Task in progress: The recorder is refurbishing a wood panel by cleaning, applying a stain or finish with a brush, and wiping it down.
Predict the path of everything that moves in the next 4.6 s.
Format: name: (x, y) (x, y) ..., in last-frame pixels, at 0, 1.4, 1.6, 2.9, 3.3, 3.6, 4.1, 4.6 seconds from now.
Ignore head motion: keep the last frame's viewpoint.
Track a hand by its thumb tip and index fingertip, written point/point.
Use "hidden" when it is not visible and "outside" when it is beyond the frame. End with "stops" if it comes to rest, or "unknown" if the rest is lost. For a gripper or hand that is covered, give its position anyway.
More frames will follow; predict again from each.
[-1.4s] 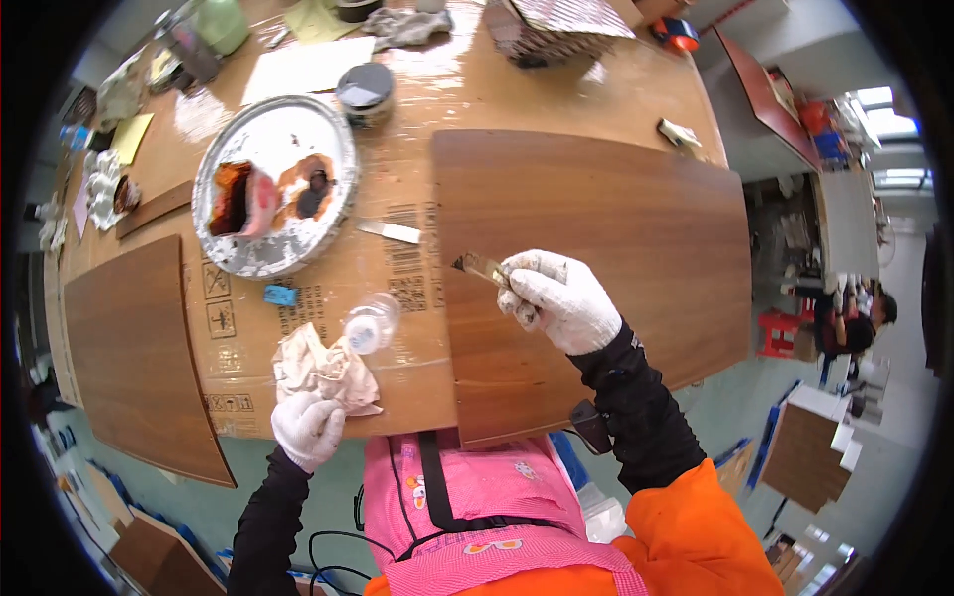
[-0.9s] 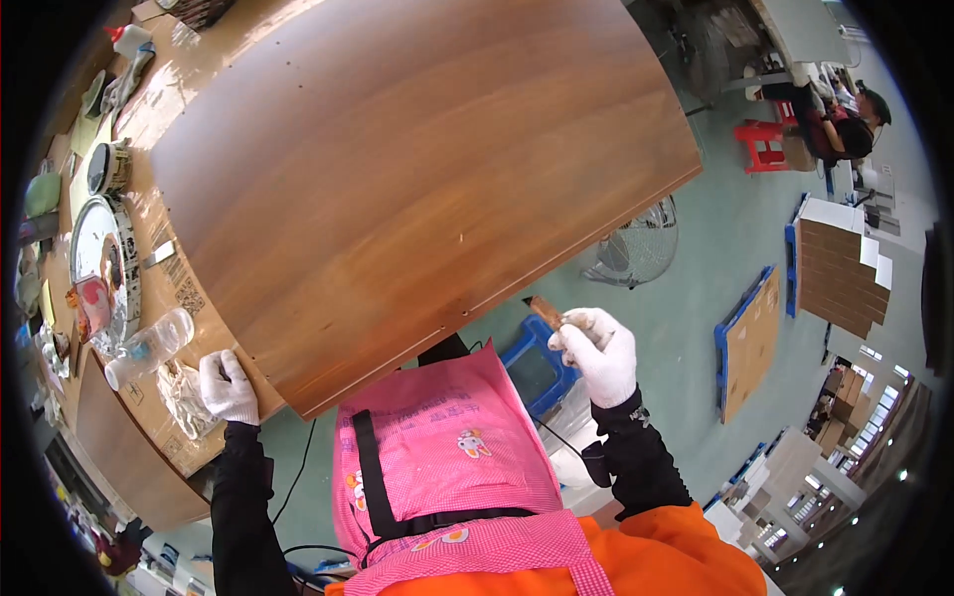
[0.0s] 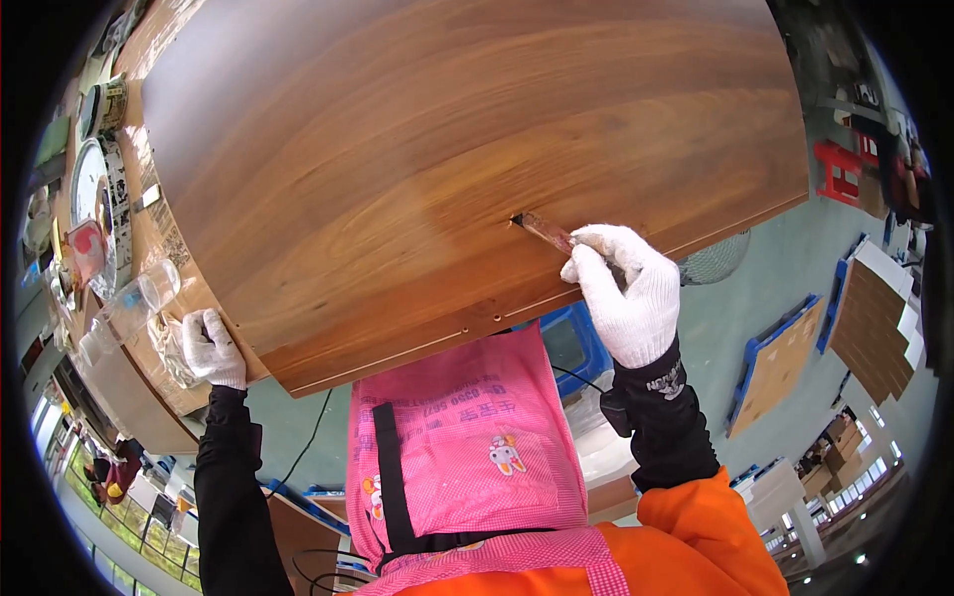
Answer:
small stained paintbrush: (549, 234) (560, 228) (579, 227) (111, 216) (111, 216) (111, 216) (111, 216) hidden
crumpled off-white rag: (170, 349) (170, 349) (170, 349) (170, 349) (204, 348) (242, 426) (572, 355) (580, 253)
left hand: (207, 311)/(213, 318) (209, 308)/(214, 316) (215, 303)/(218, 311) (254, 316)/(250, 326) (215, 359)/(180, 342) (279, 432)/(269, 395) (364, 321)/(397, 274) (253, 356)/(242, 318)
right hand: (581, 250)/(575, 238) (594, 247)/(586, 234) (614, 245)/(594, 236) (124, 195)/(139, 173) (256, 362)/(266, 355) (259, 462)/(227, 386) (591, 342)/(596, 280) (594, 255)/(595, 215)

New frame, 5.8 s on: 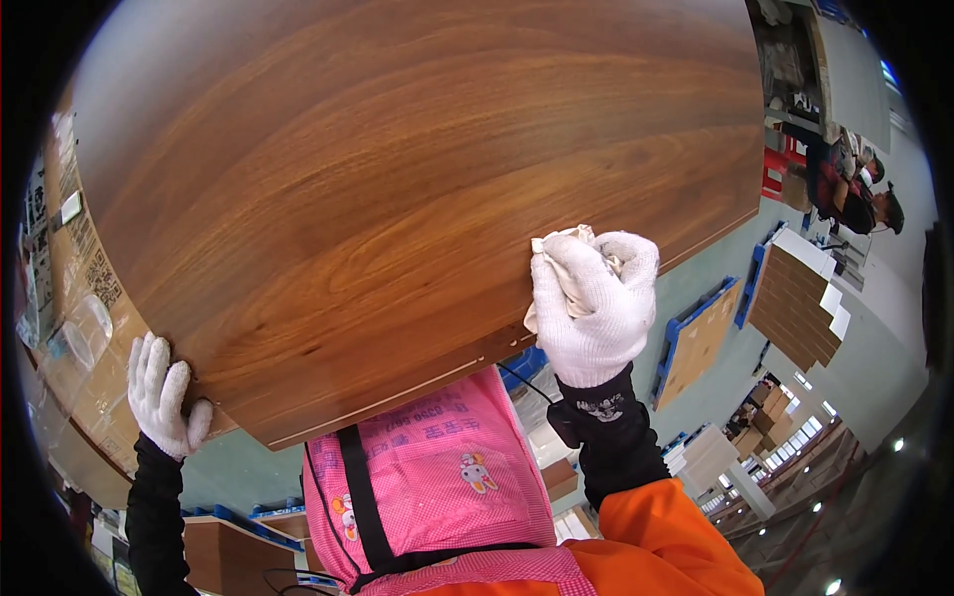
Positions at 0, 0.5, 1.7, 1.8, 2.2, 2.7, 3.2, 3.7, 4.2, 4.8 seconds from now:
crumpled off-white rag: (566, 268) (567, 270) (575, 274) (568, 273) (601, 283) (643, 242) (590, 227) (570, 245) (565, 273) (549, 234)
right hand: (540, 263)/(552, 243) (549, 264)/(562, 248) (555, 265)/(570, 246) (552, 265)/(560, 246) (622, 244)/(629, 228) (714, 242)/(742, 224) (571, 247)/(590, 219) (557, 259)/(562, 232) (557, 290)/(558, 270) (546, 255)/(550, 230)

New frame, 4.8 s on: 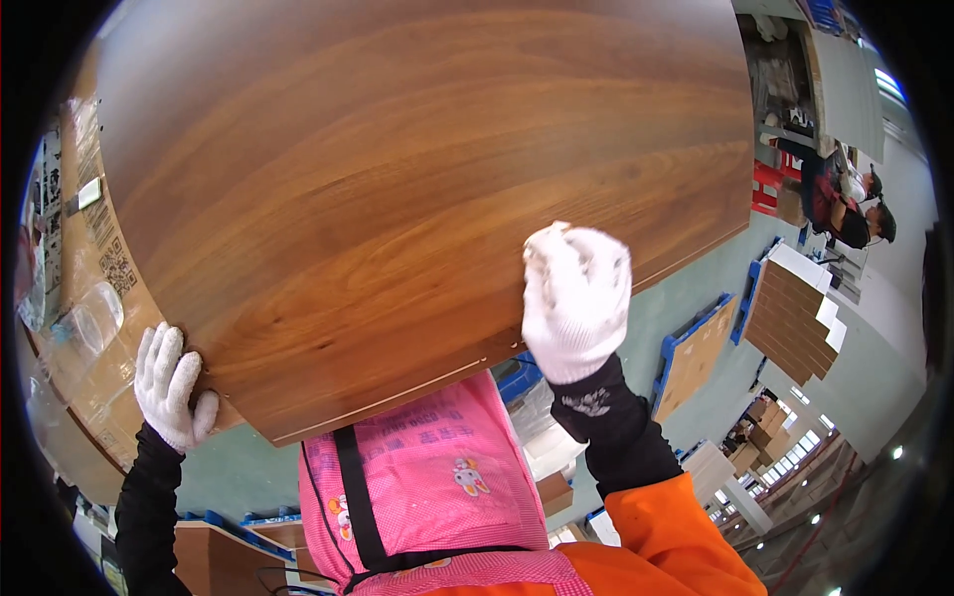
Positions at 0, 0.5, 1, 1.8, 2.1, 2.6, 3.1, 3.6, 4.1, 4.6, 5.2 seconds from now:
crumpled off-white rag: (543, 244) (559, 268) (573, 238) (563, 269) (564, 257) (547, 310) (556, 270) (594, 205) (663, 205) (360, 328) (451, 297)
left hand: (197, 391)/(190, 355) (201, 393)/(191, 358) (202, 392)/(193, 357) (207, 393)/(199, 355) (206, 394)/(200, 354) (213, 394)/(203, 356) (213, 395)/(203, 356) (214, 398)/(203, 356) (215, 397)/(203, 355) (206, 386)/(199, 350) (197, 382)/(191, 345)
right hand: (540, 264)/(544, 241) (553, 278)/(552, 260) (563, 249)/(564, 233) (561, 270)/(564, 258) (568, 268)/(571, 254) (552, 310)/(550, 294) (560, 275)/(558, 261) (584, 212)/(591, 201) (636, 205)/(644, 199) (301, 357)/(298, 351) (378, 321)/(384, 312)

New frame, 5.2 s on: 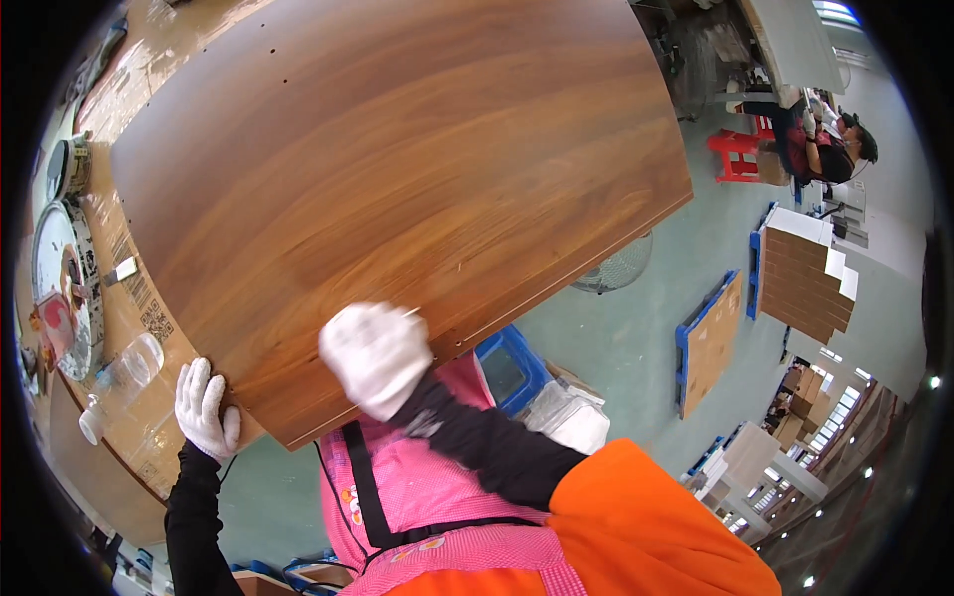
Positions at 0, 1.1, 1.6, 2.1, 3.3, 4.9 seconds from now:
crumpled off-white rag: (402, 313) hidden (495, 235) (487, 247) (555, 170) (466, 240)
clear plastic bottle with white cap: (122, 381) (122, 381) (122, 381) (122, 381) (183, 371) (395, 388)
left hand: (225, 408)/(218, 376) (217, 401)/(197, 373) (230, 379)/(204, 355) (230, 373)/(205, 353) (215, 366)/(187, 322) (425, 403)/(392, 366)
right hand: (350, 338)/(354, 331) (576, 176)/(579, 186) (447, 260)/(452, 258) (475, 262)/(476, 255) (536, 184)/(552, 169) (460, 247)/(470, 228)

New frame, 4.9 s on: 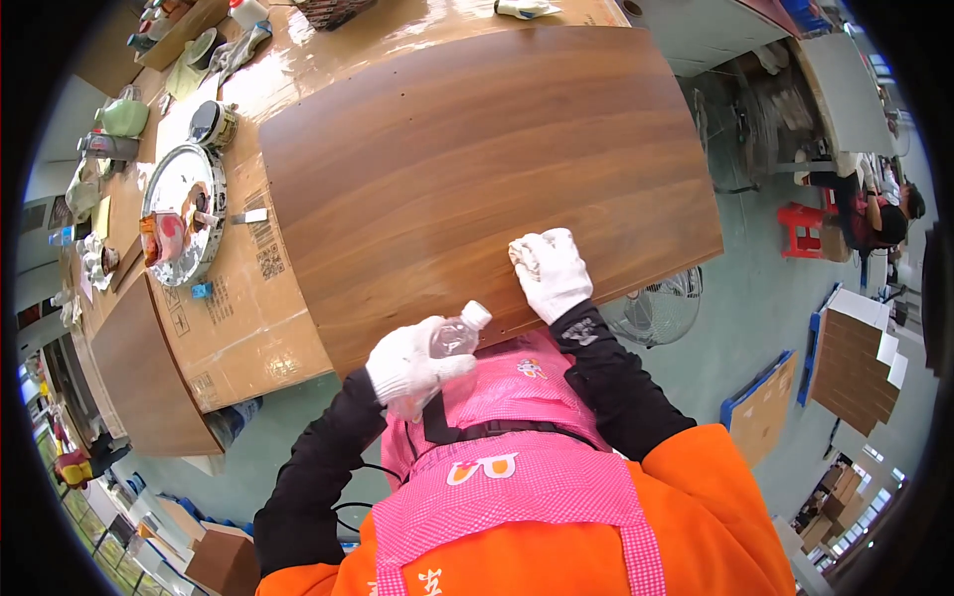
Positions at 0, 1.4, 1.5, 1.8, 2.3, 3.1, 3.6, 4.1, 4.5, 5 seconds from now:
crumpled off-white rag: (523, 256) (555, 275) (569, 262) (499, 303) (526, 290) (530, 291) (519, 294) (506, 299) (578, 279) (373, 305)
clear plastic bottle with white cap: (447, 346) (226, 316) (227, 312) (226, 316) (225, 316) (225, 314) (222, 313) (226, 313) (221, 321) (225, 312)
left hand: (466, 363)/(449, 337) (270, 301)/(236, 301) (272, 300)/(237, 298) (271, 302)/(236, 301) (269, 304)/(235, 301) (268, 303)/(234, 298) (266, 301)/(232, 298) (270, 300)/(235, 300) (262, 309)/(231, 306) (272, 301)/(235, 301)
right hand: (518, 260)/(527, 248) (546, 279)/(548, 279) (567, 261)/(571, 261) (500, 313)/(499, 309) (529, 294)/(525, 290) (530, 292)/(532, 287) (514, 296)/(518, 295) (504, 299)/(507, 297) (577, 279)/(575, 270) (375, 318)/(373, 311)

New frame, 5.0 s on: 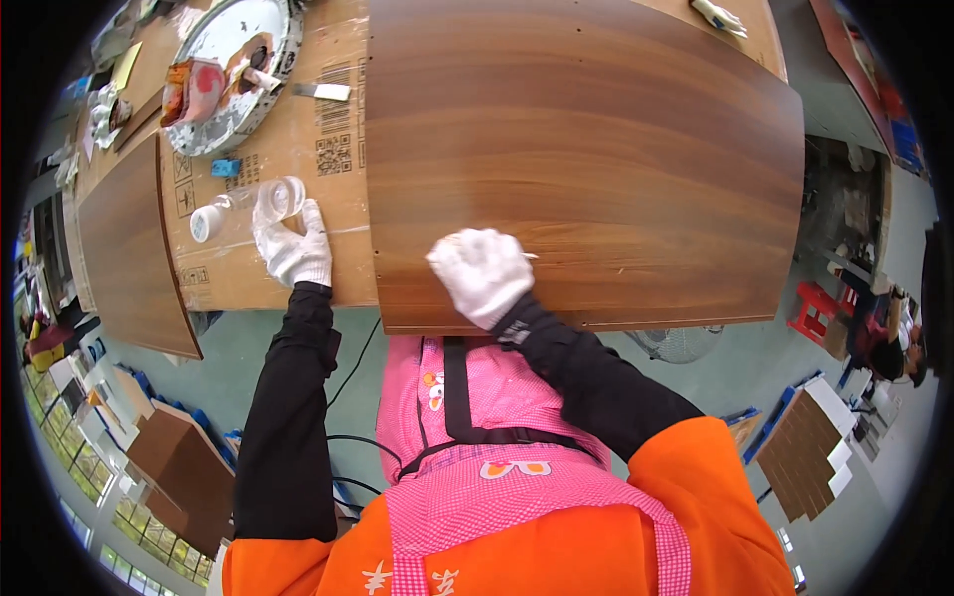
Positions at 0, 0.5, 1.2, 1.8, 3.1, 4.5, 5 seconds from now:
crumpled off-white rag: (447, 249) (533, 73) (368, 175) (379, 2) hidden (707, 307) (680, 284)
clear plastic bottle with white cap: (250, 207) (258, 208) (271, 202) (263, 217) (254, 207) stops
left hand: (308, 201)/(262, 192) (316, 204)/(266, 196) (331, 201)/(283, 212) (333, 210)/(291, 195) (433, 253)/(398, 199) (514, 176)/(497, 129) (507, 168)/(493, 125)
right hand: (444, 263)/(446, 255) (525, 66)/(538, 66) (375, 189)/(372, 185) (370, 5)/outside (552, 86)/(550, 84) (685, 299)/(700, 293) (658, 294)/(657, 292)

